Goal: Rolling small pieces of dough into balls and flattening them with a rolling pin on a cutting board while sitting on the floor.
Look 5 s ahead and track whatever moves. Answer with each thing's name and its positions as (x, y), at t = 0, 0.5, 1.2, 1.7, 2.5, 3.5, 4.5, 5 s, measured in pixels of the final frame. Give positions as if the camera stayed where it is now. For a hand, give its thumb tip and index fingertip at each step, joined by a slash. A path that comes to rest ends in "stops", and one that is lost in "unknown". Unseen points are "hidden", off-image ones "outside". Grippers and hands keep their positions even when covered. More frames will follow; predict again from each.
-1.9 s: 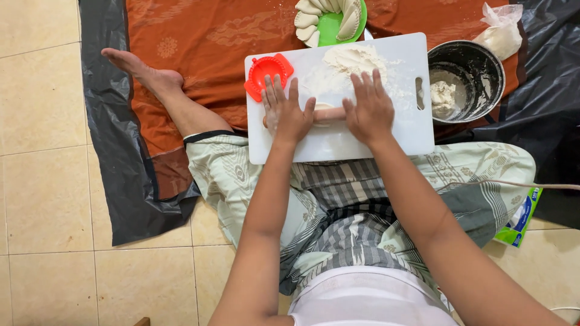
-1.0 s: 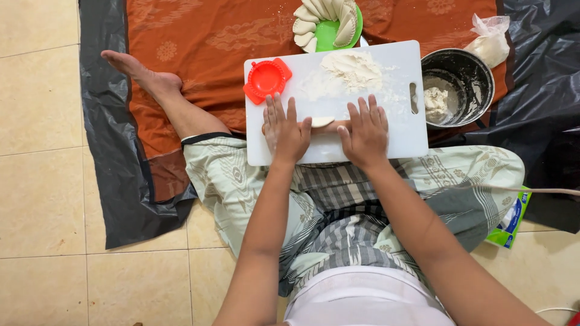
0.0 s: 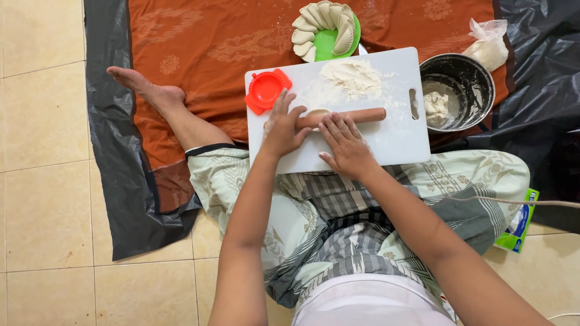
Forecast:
wooden rolling pin: (326, 120) (325, 103) (323, 110) (306, 90) (273, 112) (275, 115) (269, 115) (269, 115)
flat round piece of dough: (318, 120) (321, 118) (319, 124) (318, 118) (378, 117) (384, 116) stops
left hand: (310, 131)/(305, 109) (313, 102)/(308, 89) (318, 113)/(303, 94) (303, 111)/(288, 111) (276, 122)/(281, 133) (280, 125)/(282, 134) (272, 124)/(278, 133) (273, 125)/(278, 132)
right hand: (320, 154)/(320, 124) (319, 153)/(319, 126) (320, 149)/(320, 130) (323, 131)/(332, 107) (386, 113)/(391, 99) (326, 139)/(337, 113) (299, 148)/(312, 121) (299, 165)/(311, 137)

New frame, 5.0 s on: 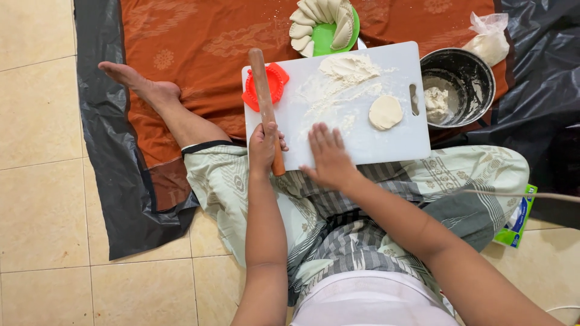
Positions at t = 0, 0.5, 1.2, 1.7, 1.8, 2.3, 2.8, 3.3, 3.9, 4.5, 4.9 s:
flat round piece of dough: (385, 112) (385, 112) (385, 112) (385, 112) (385, 112) (385, 112) (385, 112) (385, 112) (381, 110) (337, 122) (315, 135)
right hand: (299, 162)/(310, 133) (284, 161)/(295, 129) (292, 164)/(300, 134) (315, 152)/(336, 122) (317, 143)/(340, 117) (307, 159)/(330, 128) (296, 168)/(317, 135) (308, 171)/(330, 136) (371, 119)/(396, 93) (338, 123)/(325, 99) (311, 145)/(312, 123)

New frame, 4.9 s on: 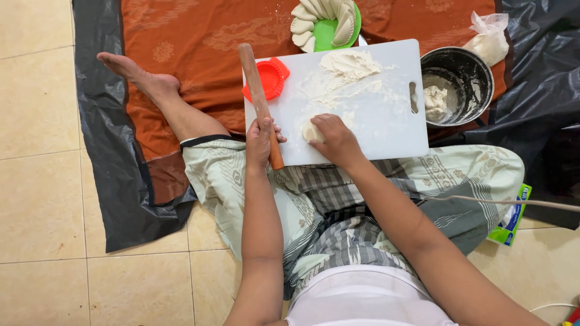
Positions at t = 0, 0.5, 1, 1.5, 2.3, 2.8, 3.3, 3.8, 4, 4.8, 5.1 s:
wooden rolling pin: (261, 106) (322, 138) (326, 119) (326, 128) (326, 137) (330, 135) (331, 144) (331, 127) (331, 114) (330, 102) (330, 122)
flat round piece of dough: (314, 130) (323, 123) (323, 123) (323, 123) (325, 135) (321, 123) (326, 124) stops
left hand: (265, 117)/(271, 121) (313, 145)/(308, 132) (311, 95)/(295, 79) (316, 112)/(297, 93) (308, 125)/(294, 109) (304, 123)/(297, 105) (317, 155)/(304, 142) (317, 116)/(308, 101) (317, 93)/(302, 76) (317, 69)/(296, 54) (317, 109)/(291, 97)
right hand: (310, 141)/(312, 119) (351, 119)/(351, 110) (345, 72)/(351, 60) (349, 90)/(357, 81) (343, 141)/(350, 129) (334, 125)/(333, 112) (347, 143)/(352, 140) (344, 129)/(352, 109) (348, 83)/(358, 68) (345, 60)/(356, 47) (338, 116)/(352, 92)

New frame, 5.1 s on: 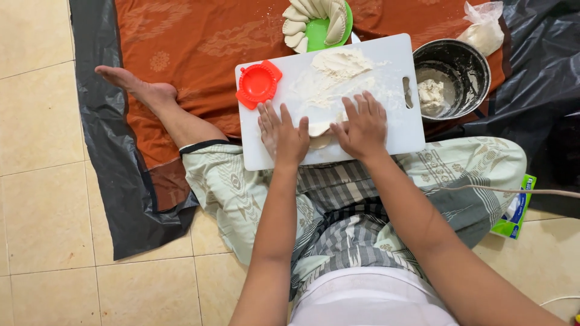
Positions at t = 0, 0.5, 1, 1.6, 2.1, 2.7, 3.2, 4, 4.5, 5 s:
wooden rolling pin: (323, 129) (324, 116) (327, 109) (324, 102) (298, 89) (263, 107) (272, 107) (313, 139) (317, 121) (314, 114)
flat round piece of dough: (319, 129) (319, 129) (317, 130) (319, 128) (318, 125) (336, 102) (316, 120) (316, 127) stops
left hand: (309, 117)/(284, 105) (305, 90)/(284, 78) (313, 110)/(299, 87) (318, 112)/(301, 106) (282, 106)/(285, 122) (259, 124)/(274, 135) (274, 125)/(279, 137) (307, 150)/(294, 137) (303, 102)/(283, 82) (300, 84)/(277, 63)
right hand: (330, 123)/(343, 99) (333, 104)/(334, 95) (318, 158)/(316, 132) (317, 158)/(317, 133) (320, 139)/(331, 118) (326, 107)/(335, 88) (311, 138)/(317, 113) (335, 125)/(341, 110) (332, 93)/(340, 76) (328, 78)/(341, 59)

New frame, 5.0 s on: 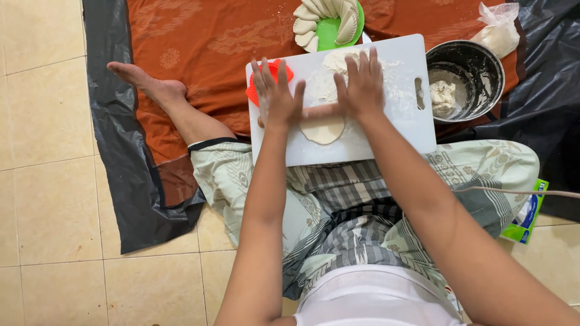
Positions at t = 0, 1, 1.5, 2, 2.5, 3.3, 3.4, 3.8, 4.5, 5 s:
wooden rolling pin: (319, 112) (320, 116) (323, 108) (325, 136) (361, 78) (372, 67) (372, 67) (347, 113) (327, 115) (323, 99)
flat round piece of dough: (323, 125) (323, 125) (323, 125) (323, 125) (327, 125) (321, 106) (315, 101) (322, 120) stops
left hand: (306, 82)/(283, 60) (307, 97)/(282, 79) (311, 76)/(288, 58) (318, 139)/(293, 116) (324, 131)/(307, 111) (312, 106)/(311, 105) (315, 111)/(312, 107) (318, 143)/(305, 127) (305, 96)/(285, 78) (297, 61)/(279, 49)
right hand: (334, 75)/(348, 57) (331, 101)/(344, 76) (335, 75)/(349, 53) (347, 145)/(348, 121) (380, 106)/(387, 90) (391, 103)/(400, 87) (393, 103)/(402, 87) (376, 128)/(377, 112) (345, 93)/(352, 73) (342, 58)/(350, 46)

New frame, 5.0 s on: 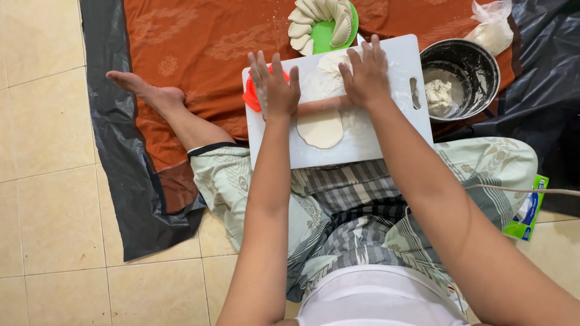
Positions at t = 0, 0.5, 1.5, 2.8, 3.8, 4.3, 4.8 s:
wooden rolling pin: (323, 105) (330, 135) (367, 84) (329, 116) (330, 124) (348, 125) (371, 70)
flat round piece of dough: (320, 123) (320, 123) (331, 123) (329, 124) (329, 124) (329, 124) (338, 125)
left hand: (296, 67)/(278, 56) (314, 139)/(295, 117) (322, 116)/(323, 120) (298, 80)/(282, 72) (313, 114)/(290, 96) (274, 139)/(268, 126) (333, 118)/(312, 115)
right hand: (341, 63)/(350, 50) (352, 144)/(348, 121) (383, 108)/(394, 95) (344, 85)/(349, 66) (345, 109)/(352, 89) (371, 136)/(372, 122) (376, 110)/(387, 95)

